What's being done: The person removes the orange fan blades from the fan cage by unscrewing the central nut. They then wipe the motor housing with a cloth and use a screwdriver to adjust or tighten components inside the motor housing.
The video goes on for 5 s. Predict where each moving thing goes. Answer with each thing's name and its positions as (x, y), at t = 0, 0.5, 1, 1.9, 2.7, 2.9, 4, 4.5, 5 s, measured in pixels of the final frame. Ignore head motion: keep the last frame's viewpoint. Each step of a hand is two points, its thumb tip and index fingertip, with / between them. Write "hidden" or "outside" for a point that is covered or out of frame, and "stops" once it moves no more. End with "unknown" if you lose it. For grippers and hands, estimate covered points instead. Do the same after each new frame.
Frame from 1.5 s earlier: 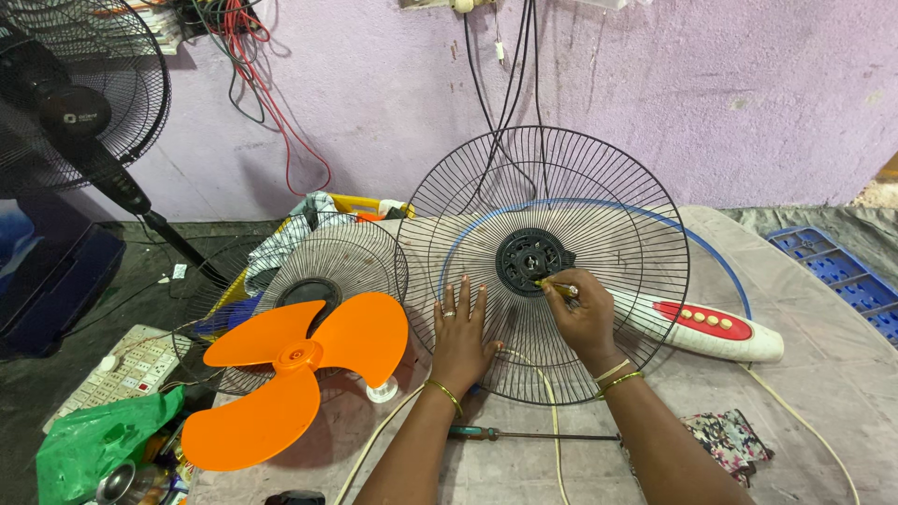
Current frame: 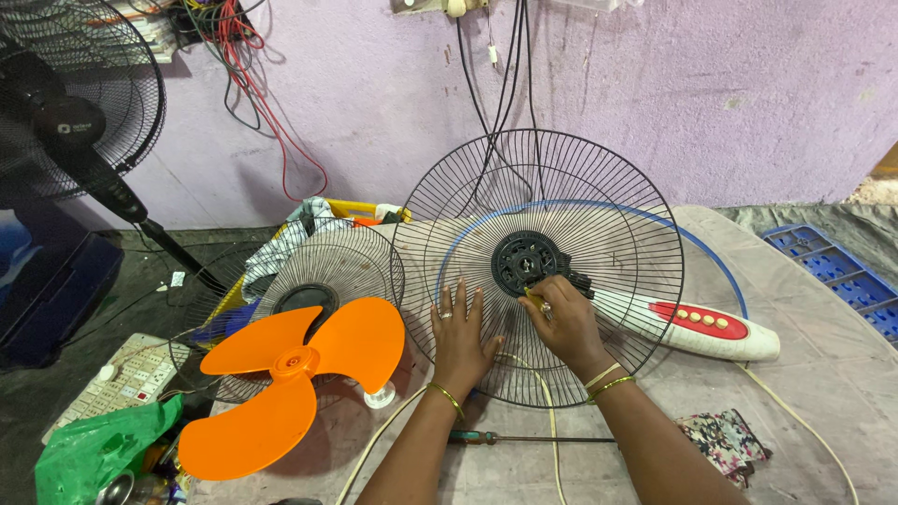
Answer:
small yellow screwdriver: (537, 300) (519, 294) hidden hidden (520, 296) hidden hidden (517, 298) (609, 255)
left hand: (500, 337)/(479, 290) (523, 290)/(522, 281) (524, 296)/(523, 288) (521, 295)/(521, 284) (520, 297)/(523, 282) (521, 297)/(522, 292) (521, 296)/(524, 284) (524, 297)/(524, 285) (532, 294)/(516, 278)
right hand: (522, 299)/(534, 292) (519, 304)/(522, 280) (518, 309)/(508, 286) (520, 309)/(511, 289) (519, 308)/(516, 287) (525, 311)/(512, 285) (529, 311)/(518, 291) (521, 308)/(520, 293) (613, 252)/(623, 244)

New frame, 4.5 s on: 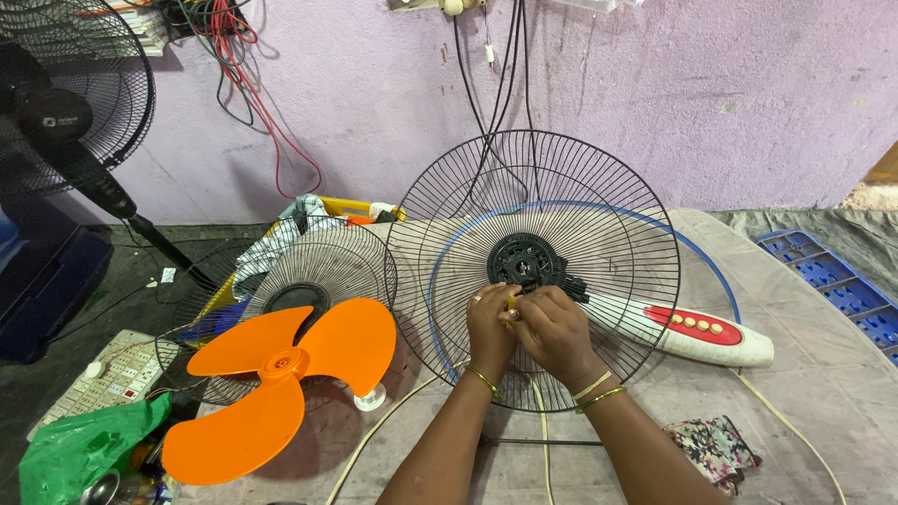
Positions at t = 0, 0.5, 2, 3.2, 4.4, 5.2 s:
small yellow screwdriver: (511, 304) (604, 263) (553, 276) (543, 277) (569, 272) (542, 242)
left hand: (517, 302)/(518, 291) (526, 300)/(510, 284) (547, 285)/(547, 273) (540, 283)/(542, 270) (546, 291)/(533, 275) (525, 255)/(528, 242)
right hand: (515, 315)/(513, 300) (608, 260)/(618, 252) (564, 286)/(556, 263) (553, 292)/(547, 273) (573, 272)/(583, 261) (545, 242)/(550, 228)

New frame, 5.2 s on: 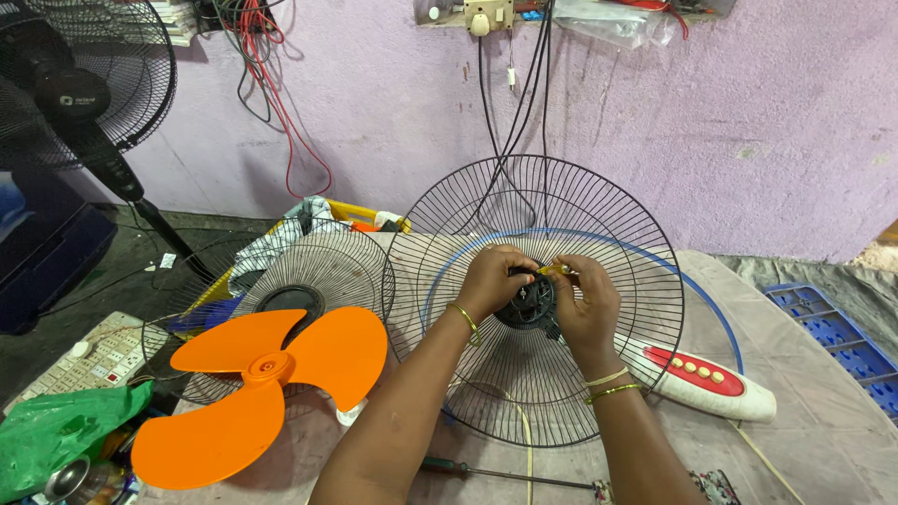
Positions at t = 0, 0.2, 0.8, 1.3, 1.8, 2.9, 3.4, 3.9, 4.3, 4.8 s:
right hand: (554, 271)/(561, 258) (549, 277)/(555, 263) (549, 278)/(555, 265) (549, 280)/(549, 261) (543, 285)/(546, 267) (552, 281)/(547, 260) (550, 280)/(548, 261) (546, 282)/(547, 264) (557, 276)/(555, 257) (555, 278)/(551, 258)

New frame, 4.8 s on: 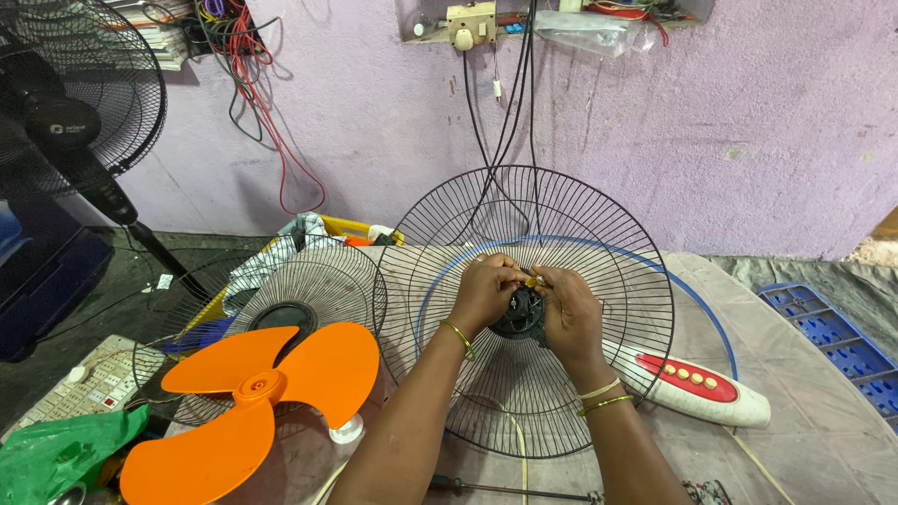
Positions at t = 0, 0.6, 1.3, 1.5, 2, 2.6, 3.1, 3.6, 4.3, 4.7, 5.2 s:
right hand: (542, 288)/(536, 268) (542, 288)/(535, 266) (538, 287)/(543, 271) (538, 286)/(545, 271) (533, 289)/(542, 277) (534, 294)/(533, 277) (526, 292)/(537, 281) (528, 293)/(543, 284) (541, 285)/(551, 279) (539, 286)/(549, 280) (528, 295)/(539, 283)

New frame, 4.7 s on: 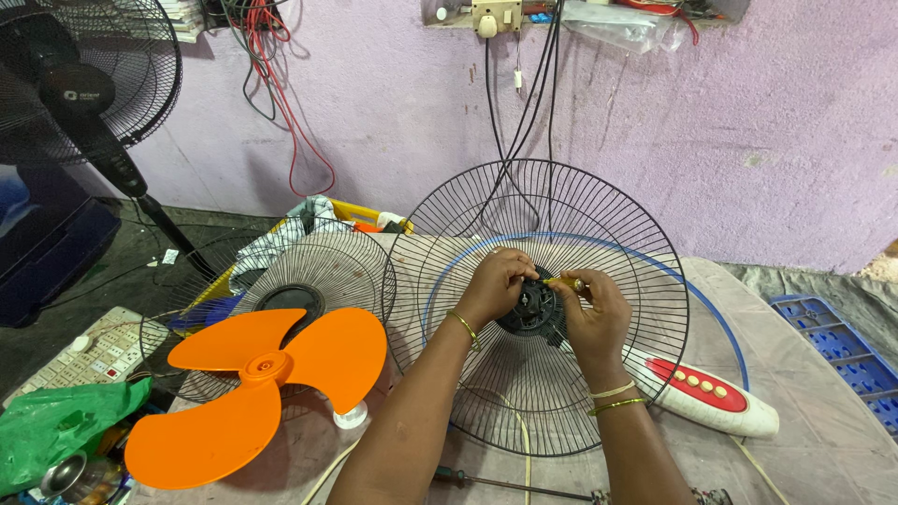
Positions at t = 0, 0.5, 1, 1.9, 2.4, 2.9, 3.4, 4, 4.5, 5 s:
small yellow screwdriver: (560, 282) (551, 286) (549, 285) (534, 289) (539, 286) (549, 276) (521, 282) (509, 285) hidden hidden
left hand: (520, 278)/(533, 280) (527, 285)/(535, 283) (527, 284)/(536, 282) (535, 289)/(531, 282) (536, 288)/(534, 282) (493, 275)/(506, 261) (483, 287)/(492, 264) (486, 289)/(495, 269) (491, 296)/(488, 254) (492, 296)/(490, 259)
right hand: (555, 282)/(566, 276) (543, 290)/(556, 279) (544, 288)/(554, 279) (536, 296)/(531, 273) (540, 290)/(540, 273) (550, 273)/(552, 260) (520, 285)/(520, 267) (511, 294)/(507, 273) (517, 292)/(498, 277) (513, 300)/(491, 286)

